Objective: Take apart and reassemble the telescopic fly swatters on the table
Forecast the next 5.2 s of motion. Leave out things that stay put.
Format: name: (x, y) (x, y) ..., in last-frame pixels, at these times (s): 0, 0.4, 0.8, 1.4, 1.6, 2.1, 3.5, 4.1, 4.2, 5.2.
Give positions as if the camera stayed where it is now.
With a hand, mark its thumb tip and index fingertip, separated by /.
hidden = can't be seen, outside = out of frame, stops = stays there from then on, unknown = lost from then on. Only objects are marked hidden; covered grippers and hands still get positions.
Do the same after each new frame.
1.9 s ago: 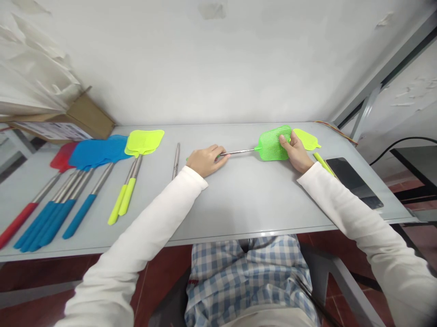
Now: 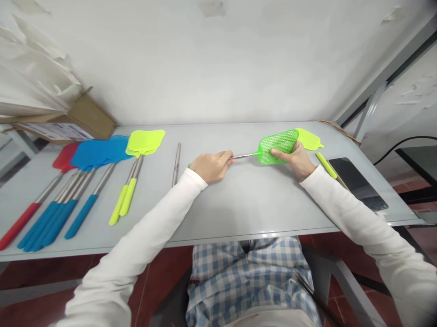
green fly swatter head: (277, 147) (276, 148) (276, 147) (141, 95) (122, 102) (163, 139) (166, 141) stops
telescopic rod with green handle: (224, 160) (222, 160) (222, 161) (119, 155) (129, 170) (154, 178) stops
telescopic metal rod: (177, 163) (177, 163) (177, 163) (177, 163) (177, 163) (177, 163) (224, 145) (225, 148) (225, 148) (229, 130)
neon yellow handle grip: (326, 164) (326, 164) (326, 164) (326, 164) (326, 164) (326, 164) (312, 163) (266, 160) (267, 161) (222, 169)
left hand: (232, 160)/(228, 160) (233, 161)/(232, 158) (236, 161)/(233, 156) (129, 148)/(129, 149) (136, 155)/(131, 156) (164, 165)/(161, 162) (228, 149)/(228, 147) (231, 149)/(226, 146) (233, 150)/(228, 146) (229, 141)/(232, 140)
right hand: (270, 151)/(271, 146) (270, 153)/(270, 146) (271, 151)/(271, 147) (273, 148)/(268, 146) (270, 151)/(268, 149) (269, 152)/(267, 153) (304, 158)/(310, 151) (261, 161)/(257, 159) (260, 162)/(256, 159) (299, 139)/(314, 134)

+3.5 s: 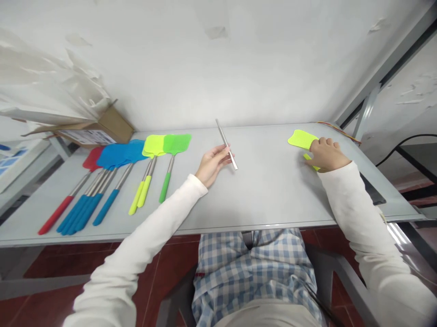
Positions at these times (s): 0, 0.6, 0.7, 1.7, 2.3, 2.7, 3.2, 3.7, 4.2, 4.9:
telescopic metal rod: (226, 144) (227, 147) (227, 147) (231, 132) (248, 152) stops
neon yellow handle grip: (311, 162) (264, 158) (264, 158) (224, 164) (226, 160) (225, 160) (227, 160) (227, 159) (224, 161) (218, 164)
neon yellow fly swatter head: (302, 139) (302, 139) (302, 139) (299, 139) (280, 134) (278, 131) (276, 130) (281, 128) (280, 131) (279, 133)
left hand: (230, 149)/(230, 147) (233, 149)/(229, 146) (234, 150)/(230, 147) (231, 142)/(234, 141) (237, 158)/(241, 155) stops
right hand: (304, 158)/(309, 151) (261, 160)/(257, 158) (260, 160)/(256, 158) (298, 140)/(313, 135) (284, 130)/(286, 133) (278, 140)/(280, 136) (272, 141)/(274, 131) (275, 139)/(277, 132) (271, 141)/(272, 134) (268, 144)/(271, 141)

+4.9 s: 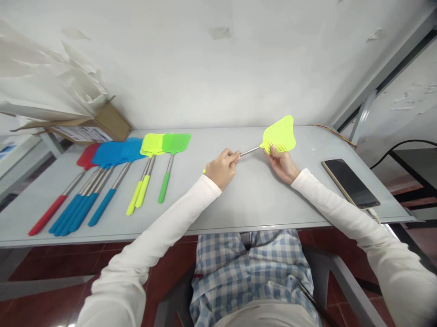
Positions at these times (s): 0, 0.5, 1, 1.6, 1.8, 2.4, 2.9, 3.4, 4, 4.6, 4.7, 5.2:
green fly swatter head: (176, 143) (176, 143) (176, 143) (176, 143) (176, 143) (176, 143) (176, 143) (176, 143) (176, 143) (216, 124) (236, 130) (242, 135)
telescopic rod with green handle: (167, 177) (167, 177) (167, 177) (167, 177) (167, 177) (167, 177) (167, 177) (167, 177) (167, 177) (190, 172) (206, 159) (206, 156)
telescopic metal rod: (249, 152) (236, 145) (169, 157) (186, 160) (167, 157) (160, 163) stops
neon yellow handle grip: (218, 164) (214, 163) (156, 179) (174, 184) (158, 184) (156, 187) stops
neon yellow fly swatter head: (279, 135) (266, 121) (181, 132) (197, 137) (176, 131) (165, 142) stops
left hand: (236, 158)/(240, 156) (226, 153)/(228, 151) (168, 166)/(163, 164) (185, 169)/(185, 169) (164, 172)/(167, 168) (159, 179)/(159, 166) (242, 158)/(243, 147) (241, 160)/(241, 150) (215, 158)/(217, 148) (209, 154)/(214, 146) (220, 155)/(230, 144) (230, 152)/(229, 151)
right hand: (269, 146)/(271, 142) (268, 142)/(266, 141) (261, 154)/(262, 151) (264, 155)/(264, 151) (265, 155)/(266, 151) (265, 155)/(265, 153) (256, 150)/(253, 141) (257, 151)/(254, 143) (258, 152)/(255, 145) (259, 153)/(254, 145) (259, 151)/(254, 145) (258, 147)/(259, 144)

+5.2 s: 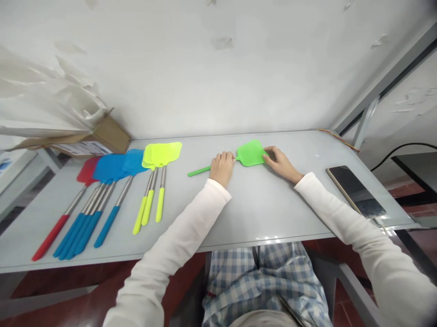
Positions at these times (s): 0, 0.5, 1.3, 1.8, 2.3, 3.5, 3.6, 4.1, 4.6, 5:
green fly swatter head: (251, 153) (263, 154) (282, 136) (282, 134) (285, 135) (305, 128) (306, 128) (311, 127) (269, 139) (269, 141)
telescopic rod with green handle: (212, 168) (222, 169) (244, 161) (249, 168) (249, 166) (232, 158) (232, 158) (237, 158) (230, 172) (231, 173)
left hand: (235, 161)/(233, 160) (245, 163)/(244, 161) (240, 165)/(238, 164) (253, 167)/(251, 165) (252, 167)/(245, 166) (214, 167)/(210, 167) (213, 167)/(209, 168) (215, 168)/(214, 168) (232, 169)/(230, 170) (238, 170)/(234, 169)
right hand: (263, 156)/(263, 152) (266, 158)/(263, 153) (293, 132)/(283, 132) (266, 150)/(255, 151) (265, 143)/(264, 147) (296, 131)/(298, 130) (298, 131)/(300, 130) (302, 130)/(304, 129) (261, 151)/(260, 149) (257, 152)/(251, 150)

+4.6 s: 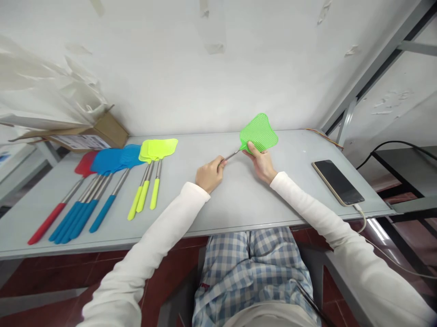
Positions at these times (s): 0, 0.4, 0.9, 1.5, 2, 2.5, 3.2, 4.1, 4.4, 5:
green fly swatter head: (258, 134) (257, 136) (260, 130) (320, 113) (330, 112) (296, 115) (232, 120) (290, 142) (284, 142) (285, 148)
telescopic rod with green handle: (222, 163) (222, 164) (227, 161) (234, 158) (231, 161) (234, 154) (230, 173) (303, 171) (305, 169) (307, 173)
telescopic metal rod: (159, 170) (159, 170) (159, 170) (159, 170) (159, 170) (159, 170) (159, 170) (160, 169) (163, 170) (234, 160)
neon yellow handle grip: (155, 194) (155, 194) (155, 194) (155, 194) (155, 194) (155, 194) (155, 194) (156, 191) (156, 193) (213, 186)
neon yellow fly swatter head: (163, 148) (163, 148) (163, 148) (163, 148) (163, 148) (163, 148) (163, 148) (164, 150) (166, 149) (266, 138)
left hand: (224, 162)/(223, 164) (230, 163)/(227, 162) (235, 157)/(232, 158) (200, 179)/(197, 181) (188, 184)/(186, 186) (211, 170)/(211, 174) (231, 154)/(231, 151) (164, 179)/(158, 171) (164, 179)/(164, 173) (226, 168)/(229, 160)
right hand: (249, 143)/(250, 143) (245, 144)/(241, 143) (242, 137)/(242, 141) (301, 112)/(303, 116) (318, 108)/(309, 112) (286, 117)/(284, 117) (233, 155)/(230, 157) (298, 163)/(296, 160) (301, 163)/(298, 158) (245, 141)/(236, 144)

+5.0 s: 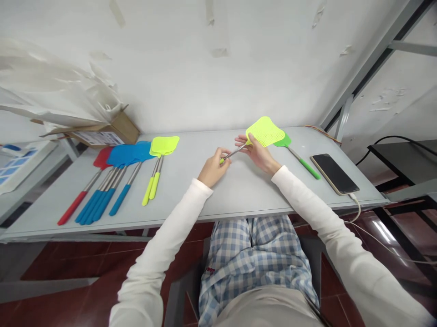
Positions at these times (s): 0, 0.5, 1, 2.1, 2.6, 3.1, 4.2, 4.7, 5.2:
telescopic metal rod: (236, 152) (242, 144) (248, 139) (242, 143) (235, 150) (244, 148) (244, 139) (250, 142) (237, 145)
neon yellow handle grip: (219, 163) (216, 160) (205, 160) (205, 156) (215, 161) (224, 164) (178, 176) (190, 173) (222, 164)
neon yellow fly swatter head: (265, 132) (271, 127) (292, 118) (286, 124) (263, 131) (267, 122) (308, 101) (313, 104) (256, 109)
left hand: (228, 160)/(231, 153) (234, 151)/(235, 155) (221, 154)/(223, 158) (218, 156)/(216, 157) (230, 157)/(230, 157) (241, 157)/(239, 158) (200, 171)/(198, 173) (210, 168)/(210, 172) (237, 153)/(238, 160)
right hand: (246, 134)/(238, 138) (252, 128)/(248, 132) (274, 117)/(269, 120) (278, 124)/(280, 124) (253, 138)/(253, 137) (256, 132)/(250, 134) (298, 103)/(296, 104) (304, 104)/(296, 107) (245, 121)/(232, 129)

